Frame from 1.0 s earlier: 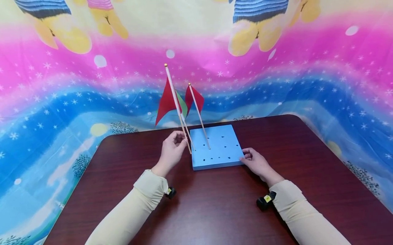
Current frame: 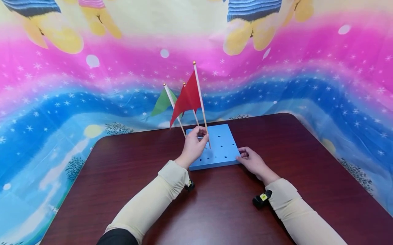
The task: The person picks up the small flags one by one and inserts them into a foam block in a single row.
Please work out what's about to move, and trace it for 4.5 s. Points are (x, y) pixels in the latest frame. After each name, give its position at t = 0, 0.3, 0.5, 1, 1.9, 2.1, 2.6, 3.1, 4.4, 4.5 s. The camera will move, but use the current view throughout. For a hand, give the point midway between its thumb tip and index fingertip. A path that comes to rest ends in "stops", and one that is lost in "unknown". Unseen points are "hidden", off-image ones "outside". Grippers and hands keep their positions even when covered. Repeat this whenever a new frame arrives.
red triangular flag on a wooden stick: (196, 101) (204, 102) (207, 102) (213, 99) (213, 104) (213, 104) (214, 106) (216, 107) stops
left hand: (210, 134) (217, 134) (220, 133) (225, 130) (223, 133) (223, 133) (223, 134) (224, 135) stops

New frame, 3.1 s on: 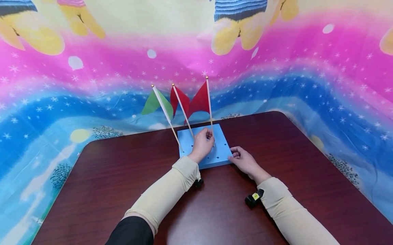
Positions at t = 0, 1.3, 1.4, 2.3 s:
left hand: (215, 136) (216, 138) (216, 138) (210, 143)

